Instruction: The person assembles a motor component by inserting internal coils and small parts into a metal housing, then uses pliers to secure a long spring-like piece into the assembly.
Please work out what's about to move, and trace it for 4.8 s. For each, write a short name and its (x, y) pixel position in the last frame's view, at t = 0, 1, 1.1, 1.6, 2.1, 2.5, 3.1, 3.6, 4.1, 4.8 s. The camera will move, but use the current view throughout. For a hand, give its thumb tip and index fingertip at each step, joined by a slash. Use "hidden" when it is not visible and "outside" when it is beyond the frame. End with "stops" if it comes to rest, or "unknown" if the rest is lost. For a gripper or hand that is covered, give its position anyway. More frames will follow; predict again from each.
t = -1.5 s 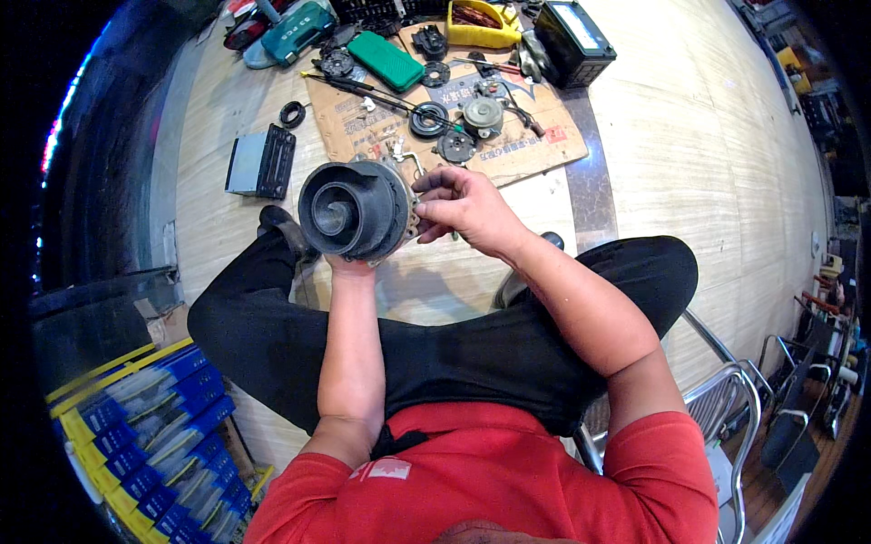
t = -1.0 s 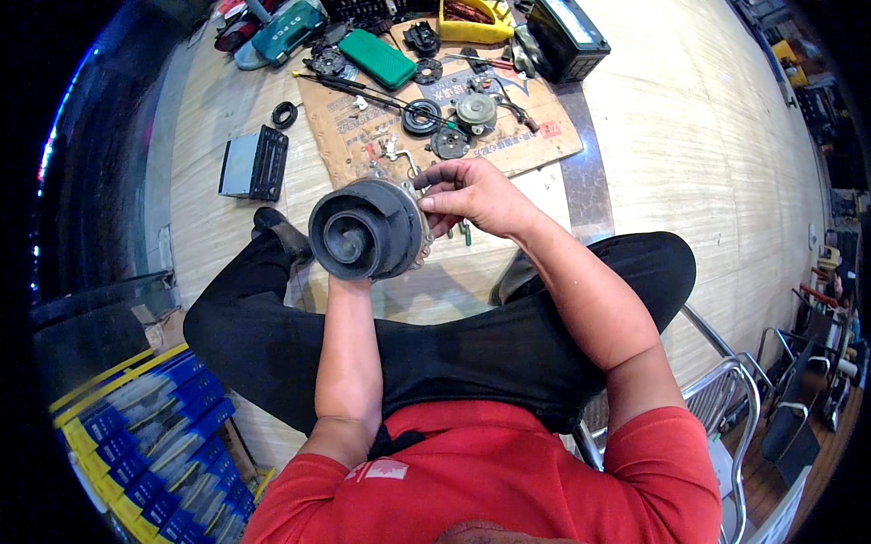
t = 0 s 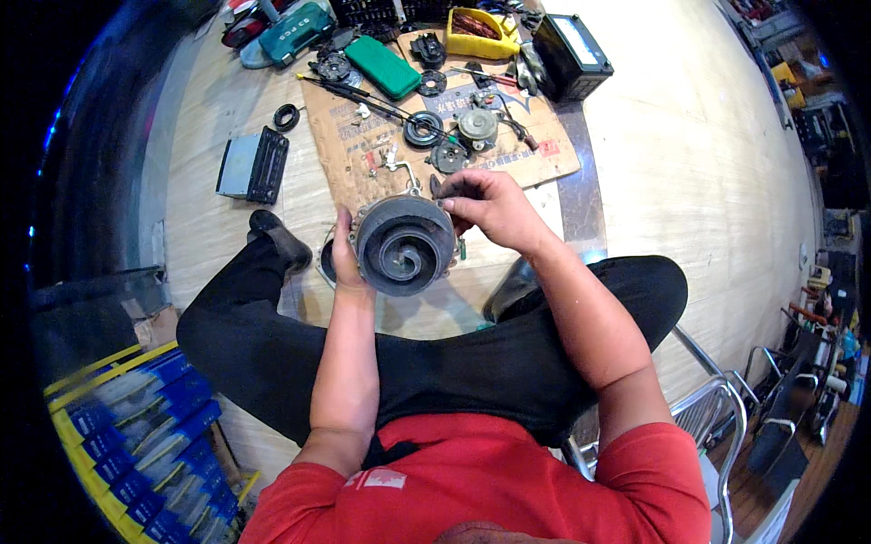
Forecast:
dark spiral scroll assembly on metal housing: (404, 243) (424, 251) (425, 252) (431, 238) (428, 239) (431, 223) (426, 223) (408, 226) (411, 230) (408, 223)
left hand: (340, 209)/(386, 196) (373, 210)/(410, 204) (375, 210)/(414, 205) (375, 205)/(413, 199) (371, 208)/(406, 200) (371, 213)/(399, 195) (367, 209)/(392, 197) (344, 205)/(389, 184) (346, 214)/(388, 195) (351, 215)/(388, 195)
right hand: (444, 204)/(438, 197) (452, 205)/(456, 210) (454, 206)/(460, 211) (457, 197)/(462, 201) (455, 196)/(456, 204) (462, 178)/(458, 188) (456, 184)/(452, 195) (448, 187)/(453, 192) (447, 186)/(453, 188) (444, 176)/(446, 184)

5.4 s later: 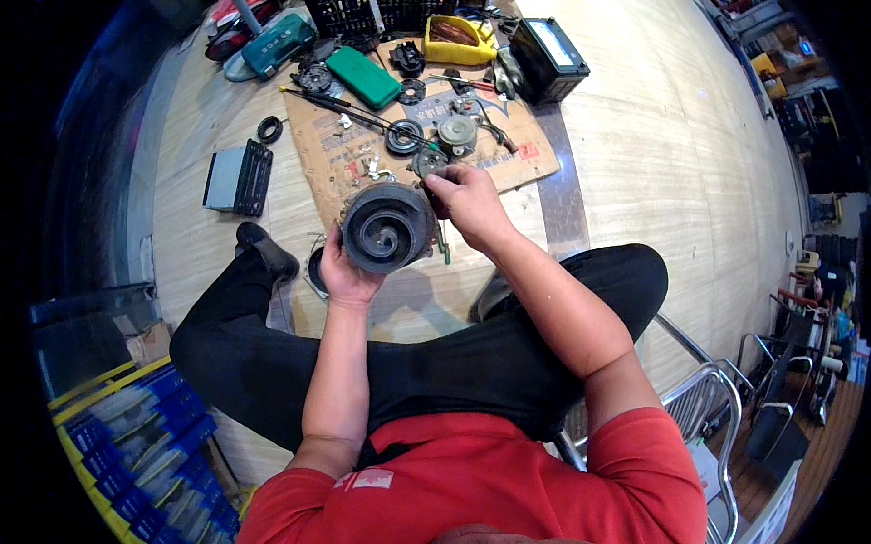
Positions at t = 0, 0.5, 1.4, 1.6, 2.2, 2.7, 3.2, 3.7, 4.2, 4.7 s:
dark spiral scroll assembly on metal housing: (388, 227) (383, 229) (391, 226) (394, 226) (404, 223) (401, 226) (402, 223) (383, 222) (329, 214) (332, 207)
green-handled pliers: (397, 244) (397, 244) (397, 244) (397, 244) (397, 244) (397, 244) (397, 244) (397, 244) (397, 244) (378, 208)
left hand: (335, 223)/(366, 202) (336, 224)/(366, 206) (352, 226)/(381, 207) (353, 224)/(380, 205) (348, 222)/(373, 200) (347, 220)/(368, 196) (353, 217)/(382, 200) (328, 226)/(367, 200) (282, 235)/(309, 200) (286, 226)/(315, 195)
right hand: (425, 179)/(424, 184) (418, 183)/(417, 189) (421, 182)/(436, 188) (422, 181)/(436, 188) (431, 176)/(423, 176) (439, 172)/(422, 175) (442, 160)/(423, 178) (445, 147)/(424, 160) (436, 237)/(458, 234) (437, 227)/(444, 224)

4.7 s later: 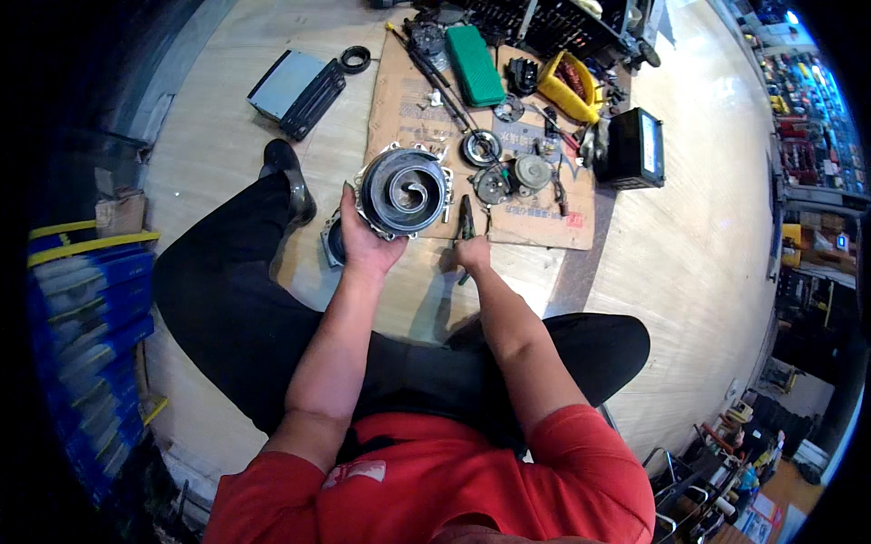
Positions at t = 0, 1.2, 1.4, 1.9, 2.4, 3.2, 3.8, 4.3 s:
dark spiral scroll assembly on metal housing: (404, 192) (426, 209) (430, 211) (435, 214) (445, 222) (440, 231) (436, 224) (430, 224)
green-handled pliers: (465, 230) (502, 298) (511, 283) (501, 274) (483, 285) (512, 310) (532, 338) (569, 343)
left hand: (347, 184)/(391, 168) (391, 194)/(408, 175) (399, 195)/(411, 178) (415, 203)/(415, 183) (430, 214)/(425, 189) (423, 222)/(423, 194) (409, 210)/(417, 189) (394, 203)/(409, 187)
right hand: (463, 242)/(469, 242) (520, 304)/(523, 265) (527, 294)/(533, 248) (546, 279)/(544, 235) (539, 281)/(546, 253) (512, 310)/(526, 284) (515, 304)/(529, 274) (513, 303)/(526, 278)

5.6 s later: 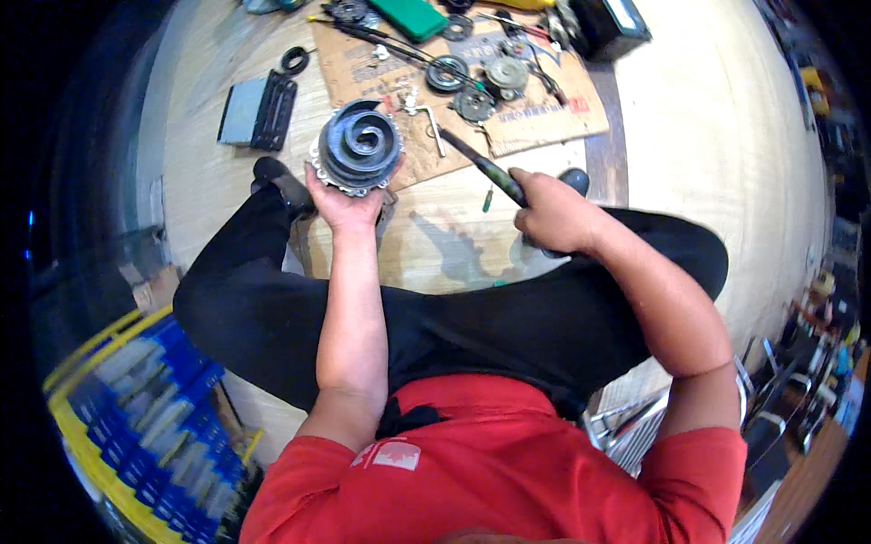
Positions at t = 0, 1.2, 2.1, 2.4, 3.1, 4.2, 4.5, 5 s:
dark spiral scroll assembly on metal housing: (358, 147) (425, 166) (414, 170) (394, 164) (348, 164) (245, 76) (232, 102) (256, 77)
green-handled pliers: (487, 167) (519, 95) (504, 119) (507, 168) (471, 158) (477, 161) stops
left hand: (307, 159)/(349, 116) (349, 155)/(403, 130) (368, 159)/(420, 135) (352, 156)/(407, 120) (327, 165)/(376, 135) (144, 185)/(264, 104) (177, 167)/(236, 84) (215, 116)/(253, 59)
right hand: (527, 210)/(522, 191) (510, 154)/(532, 134) (484, 138)/(495, 131) (516, 188)/(519, 179) (483, 173)/(490, 168) outside/(327, 27) (310, 43)/(282, 73) (309, 104)/(312, 33)

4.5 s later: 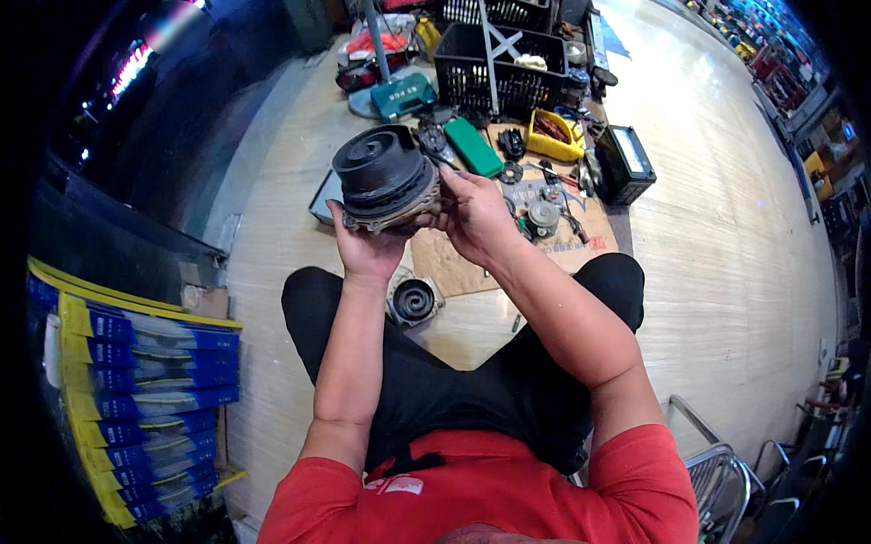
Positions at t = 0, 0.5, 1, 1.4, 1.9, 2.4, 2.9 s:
dark spiral scroll assembly on metal housing: (386, 180) (398, 172) (432, 155) (440, 164) (441, 169) stops
left hand: (328, 200)/(382, 170) (357, 184)/(393, 159) (358, 175)/(430, 150) (359, 180)/(431, 162) (361, 180)/(436, 163) (361, 182)/(435, 166) (361, 181)/(429, 162)
right hand: (445, 165)/(424, 176) (431, 199)/(440, 159) (481, 172)/(480, 153) (495, 189)/(489, 178) (495, 196)/(488, 184) (490, 206)/(484, 195) (488, 214)/(482, 199)

